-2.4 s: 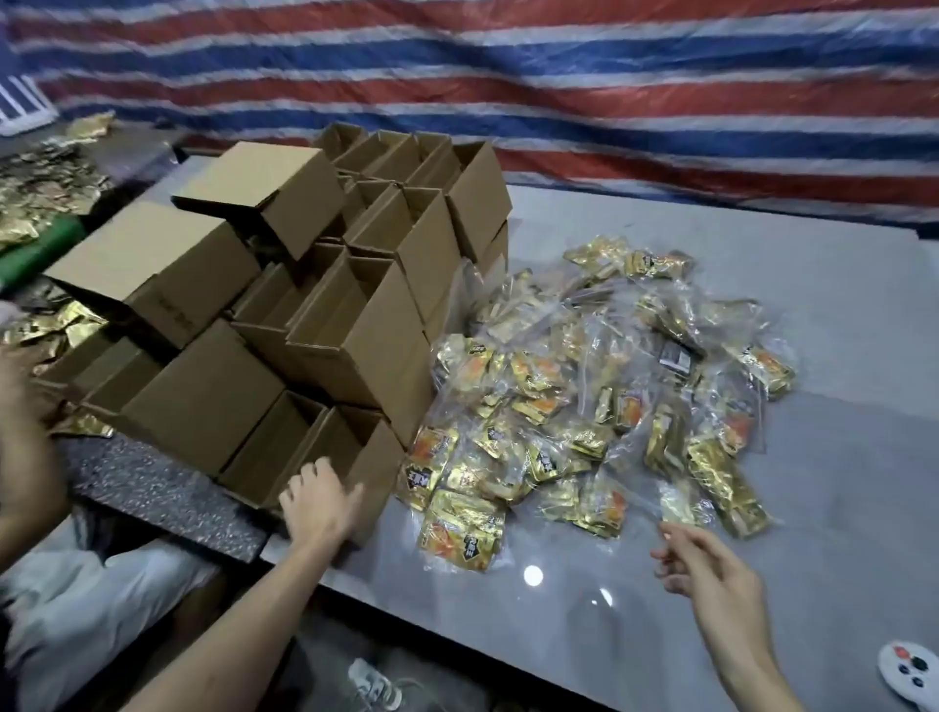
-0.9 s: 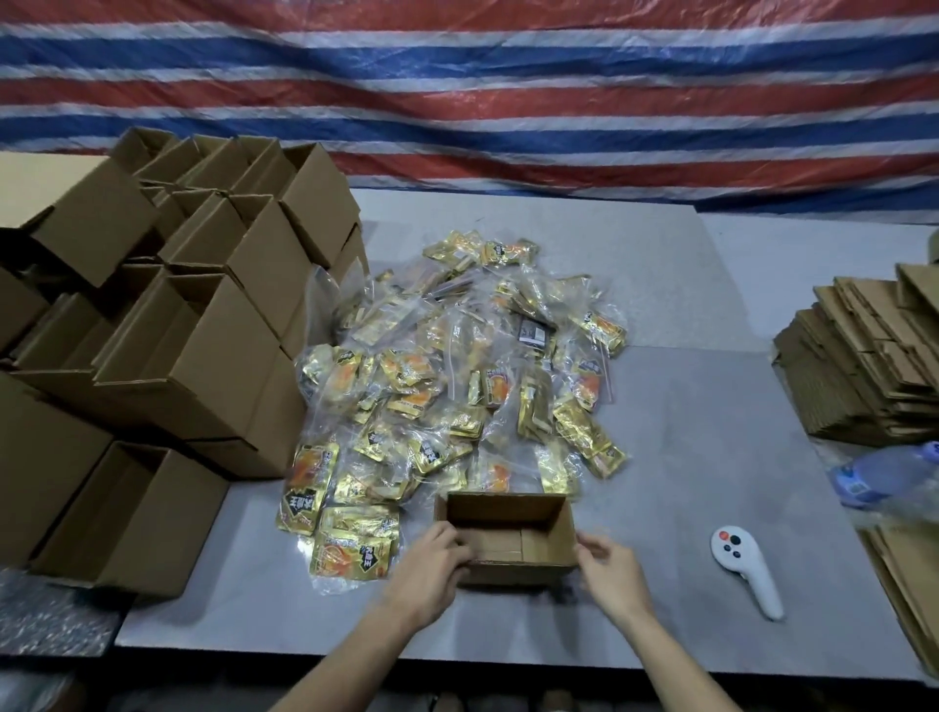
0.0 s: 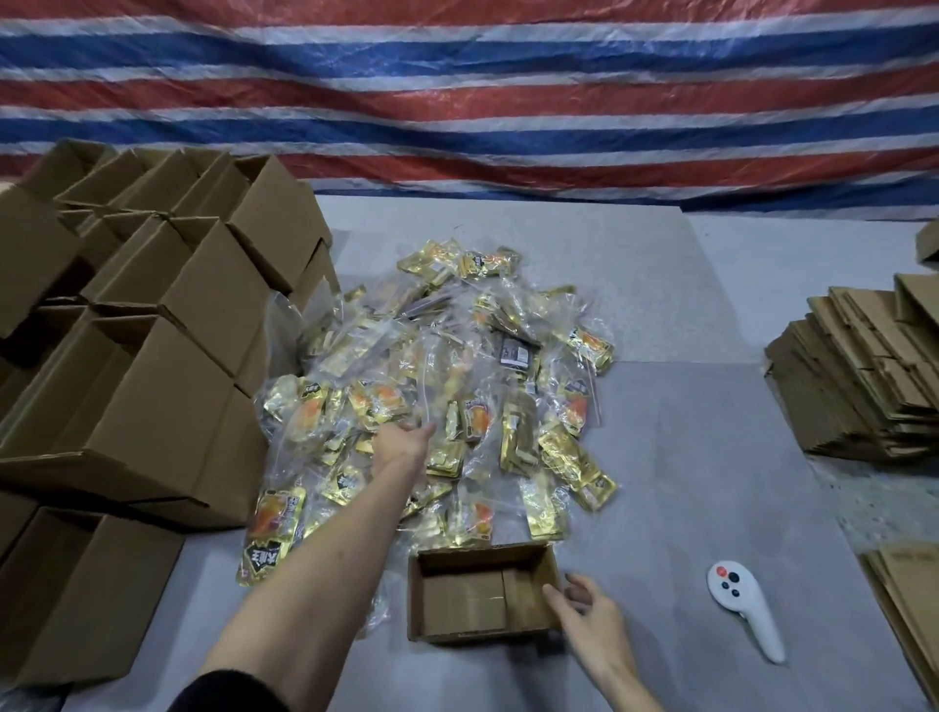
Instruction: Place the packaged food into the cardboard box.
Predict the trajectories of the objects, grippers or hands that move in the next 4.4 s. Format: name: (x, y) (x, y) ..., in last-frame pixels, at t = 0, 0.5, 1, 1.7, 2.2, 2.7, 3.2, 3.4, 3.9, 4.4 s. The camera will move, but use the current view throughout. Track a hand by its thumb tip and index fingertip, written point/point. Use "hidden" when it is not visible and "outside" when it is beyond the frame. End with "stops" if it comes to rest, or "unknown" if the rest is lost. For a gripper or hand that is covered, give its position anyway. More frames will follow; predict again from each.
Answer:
clear bag of gold snack packets: (443, 433) (460, 415) (478, 520) (477, 578) (497, 580) (478, 589) stops
clear bag of gold snack packets: (515, 430) (515, 430) (515, 430) (515, 430) (515, 430) (515, 430) (515, 430) (515, 430) (490, 454) (491, 432)
left hand: (435, 422)/(423, 441) (462, 389)/(461, 401) (414, 489)/(406, 511) (434, 561)/(423, 570) (445, 601)/(471, 579) (463, 508)/(461, 517) (479, 489)/(466, 495) (478, 487)/(473, 493) (500, 411)/(507, 424) (459, 371)/(467, 397)
right hand: (542, 593)/(559, 580) (544, 567)/(548, 539) (547, 565)/(546, 536) (553, 570)/(550, 541) (557, 576)/(553, 547) (550, 579)/(544, 556) (516, 583)/(540, 578) (520, 582)/(541, 588) (518, 583)/(538, 593) (522, 576)/(544, 582)

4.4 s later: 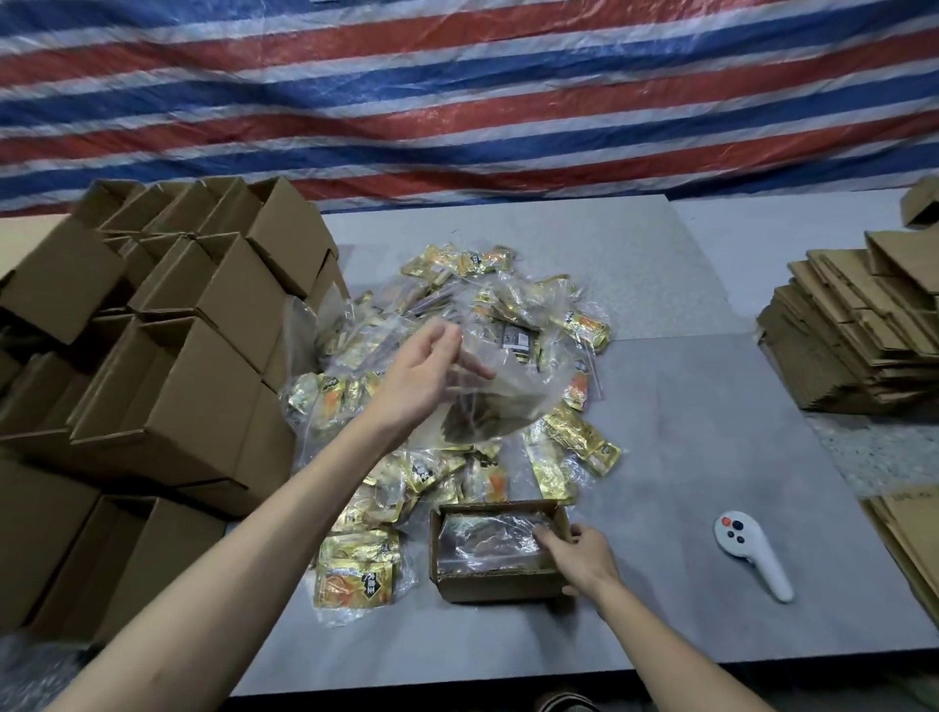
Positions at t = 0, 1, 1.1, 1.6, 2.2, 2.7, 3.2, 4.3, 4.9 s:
small open cardboard box: (500, 552) (503, 561) (505, 561) (499, 556) (501, 553) (499, 553) (535, 533) (661, 310) (661, 284)
clear bag of gold snack packets: (491, 393) (515, 545) (510, 548) (486, 548) (514, 542) (504, 542) (536, 516) (664, 291) (671, 263)
left hand: (456, 328)/(465, 353) (515, 567)/(502, 528) (488, 554)/(492, 536) (528, 539)/(522, 526) (502, 546)/(505, 546) (493, 551)/(471, 557) (511, 483)/(499, 484) (663, 299)/(653, 291) (636, 279)/(632, 280)
right hand: (532, 527)/(554, 535) (562, 515)/(554, 524) (565, 514)/(556, 523) (570, 515)/(559, 527) (520, 553)/(546, 551) (514, 551)/(539, 549) (605, 526)/(591, 518) (668, 341)/(673, 336) (664, 300)/(659, 313)

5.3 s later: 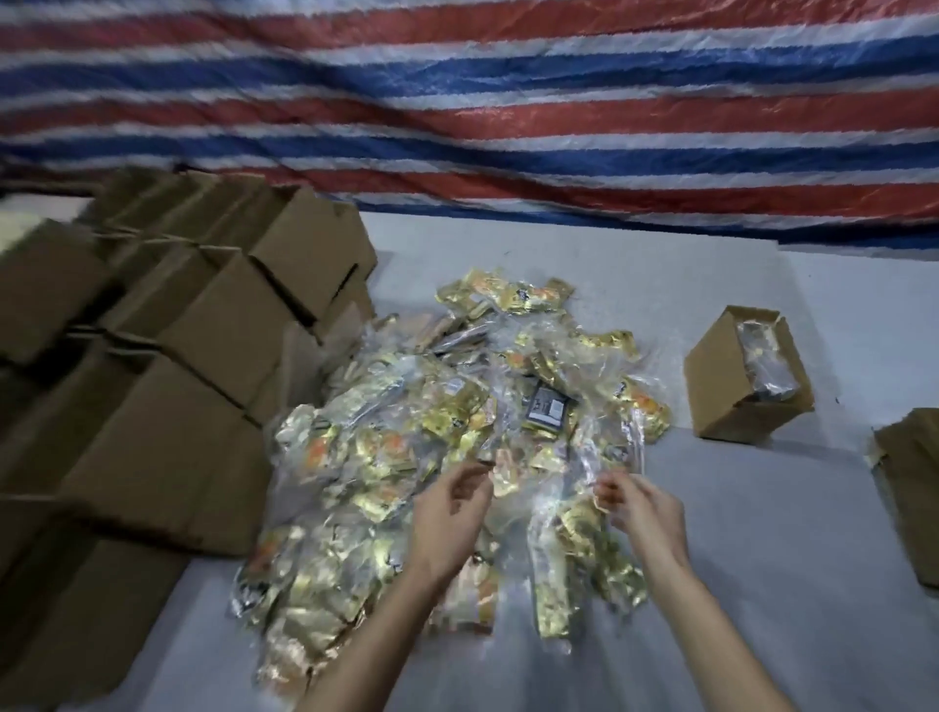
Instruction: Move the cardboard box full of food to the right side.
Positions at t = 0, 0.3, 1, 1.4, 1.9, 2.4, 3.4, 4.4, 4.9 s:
small open cardboard box: (88, 620) (88, 620) outside (262, 692) (448, 688) outside (470, 704) outside outside
clear bag of gold snack packets: (602, 555) (602, 555) (602, 555) (602, 555) (602, 555) (602, 555) (596, 549) (512, 632) (465, 695)
left hand: (493, 483)/(497, 469) (208, 612)/(199, 586) outside outside outside outside outside (411, 663)/(405, 547) (408, 706)/(431, 692)
right hand: (613, 473)/(598, 483) (473, 573)/(457, 584) (423, 623)/(412, 635) (409, 607)/(418, 614) (505, 683)/(509, 683) outside (515, 549)/(510, 473) (493, 658)/(495, 669) outside/(459, 704)

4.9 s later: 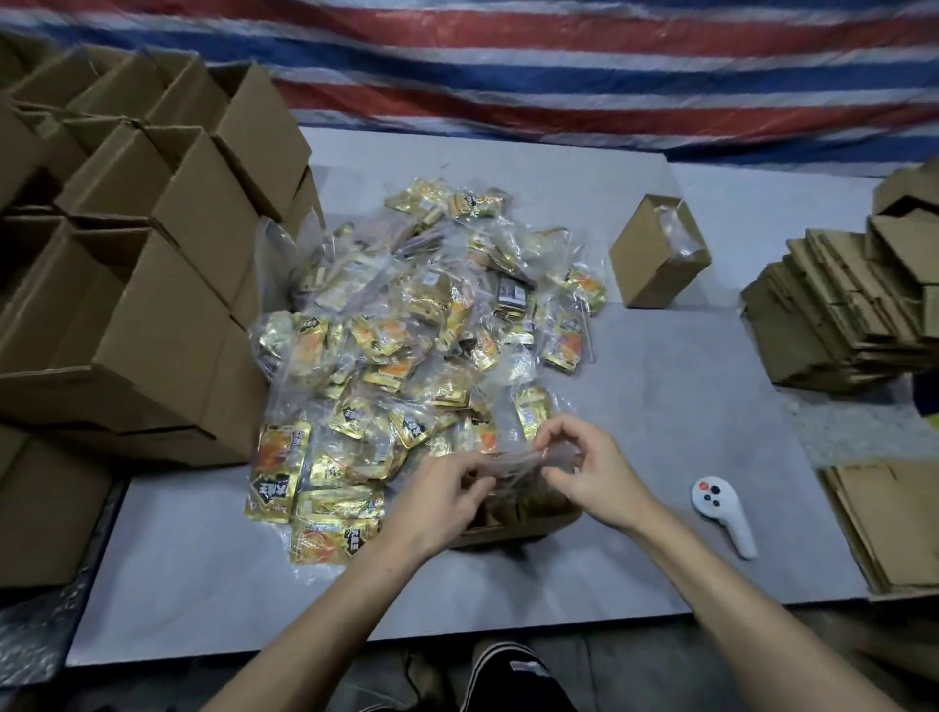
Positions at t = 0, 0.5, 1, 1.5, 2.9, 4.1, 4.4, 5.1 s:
small open cardboard box: (514, 512) (514, 512) (524, 489) (523, 487) (528, 531) (515, 507) (517, 510) (605, 481)
clear bag of gold snack packets: (516, 479) (524, 483) (534, 473) (536, 471) hidden hidden hidden hidden
clear bag of gold snack packets: (531, 407) (531, 407) (531, 407) (545, 414) (535, 468) (522, 494) (531, 498) (612, 453)
left hand: (489, 476)/(503, 466) (499, 457)/(492, 470) (491, 471)/(483, 455) (479, 479)/(484, 466) (509, 473)/(498, 453) (490, 480)/(472, 499) (492, 477)/(490, 473) (580, 443)/(576, 433)
right hand: (545, 470)/(539, 449) (546, 461)/(541, 452) (533, 382)/(517, 369) (481, 376)/(476, 383) (584, 395)/(583, 400) (544, 487)/(538, 487) (557, 552)/(529, 480) (629, 510)/(622, 472)

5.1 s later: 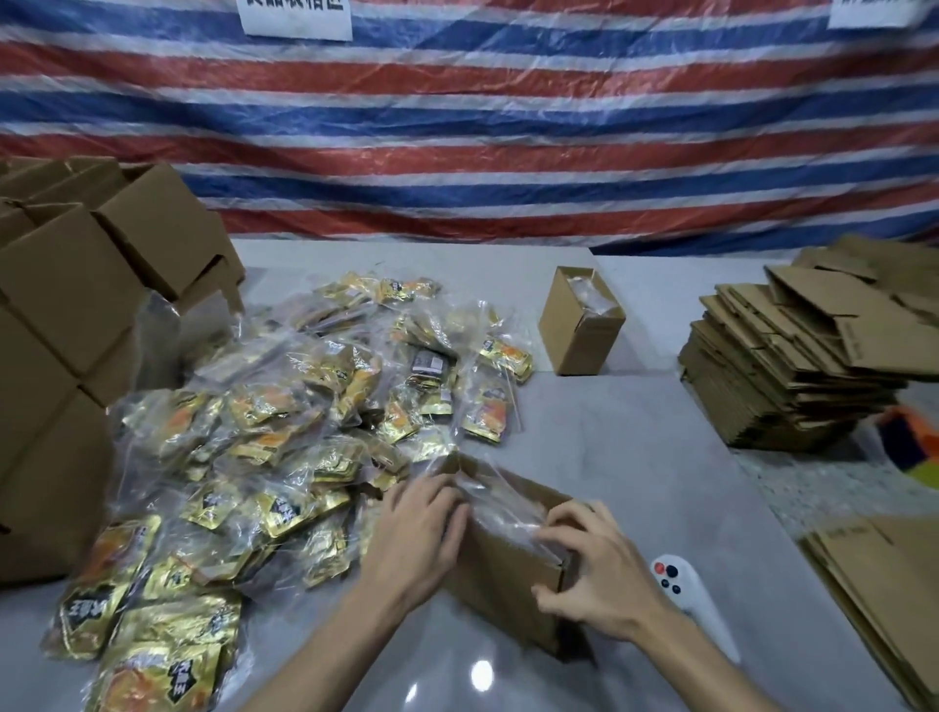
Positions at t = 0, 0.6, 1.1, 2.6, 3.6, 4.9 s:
small open cardboard box: (509, 555) (611, 390) (612, 382) stops
small open cardboard box: (29, 382) (29, 382) (29, 382) outside (392, 611) (383, 615)
clear bag of gold snack packets: (503, 511) (620, 362) (619, 349) stops
clear bag of gold snack packets: (332, 461) (332, 461) (332, 461) (332, 461) (332, 461) (294, 457)
left hand: (467, 503)/(468, 494) (545, 410)/(547, 394) (483, 470)/(486, 451) outside (320, 628)/(301, 639) (258, 433)/(257, 397)
right hand: (535, 591)/(529, 541) (595, 400)/(616, 400) (579, 409)/(613, 372) (339, 491)/(337, 471) (449, 606)/(431, 556) (434, 619)/(418, 558)

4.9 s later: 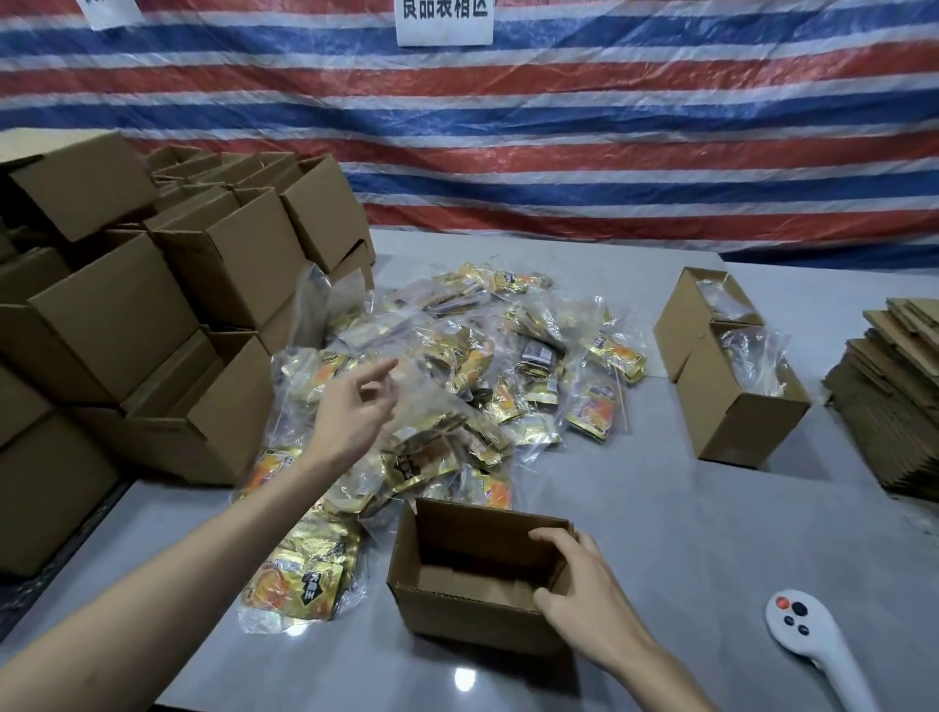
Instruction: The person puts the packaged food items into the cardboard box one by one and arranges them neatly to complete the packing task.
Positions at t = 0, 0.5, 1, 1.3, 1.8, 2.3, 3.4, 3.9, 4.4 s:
small open cardboard box: (481, 577) (475, 581) (470, 591) (463, 587) (476, 585) (475, 582) (496, 563) (495, 572) (494, 598)
clear bag of gold snack packets: (420, 415) (442, 399) (474, 516) (458, 556) (477, 588) (493, 591) (485, 568) (485, 568) hidden
clear bag of gold snack packets: (417, 465) (417, 465) (417, 465) (417, 465) (417, 465) (417, 465) (411, 466) (451, 407) (490, 532)
left hand: (397, 387)/(397, 357) (424, 344)/(447, 350) (436, 444)/(492, 451) (444, 484)/(496, 482) (459, 546)/(462, 535) (482, 579)/(457, 599) (397, 435)/(395, 432) (414, 320)/(413, 347) (565, 467)/(533, 450)
right hand: (535, 587)/(524, 528) (539, 595)/(522, 528) (525, 600)/(514, 539) (525, 594)/(517, 527) (515, 599)/(516, 528) (538, 584)/(514, 531) (569, 570)/(550, 532) (558, 572)/(560, 517) (486, 571)/(537, 457)

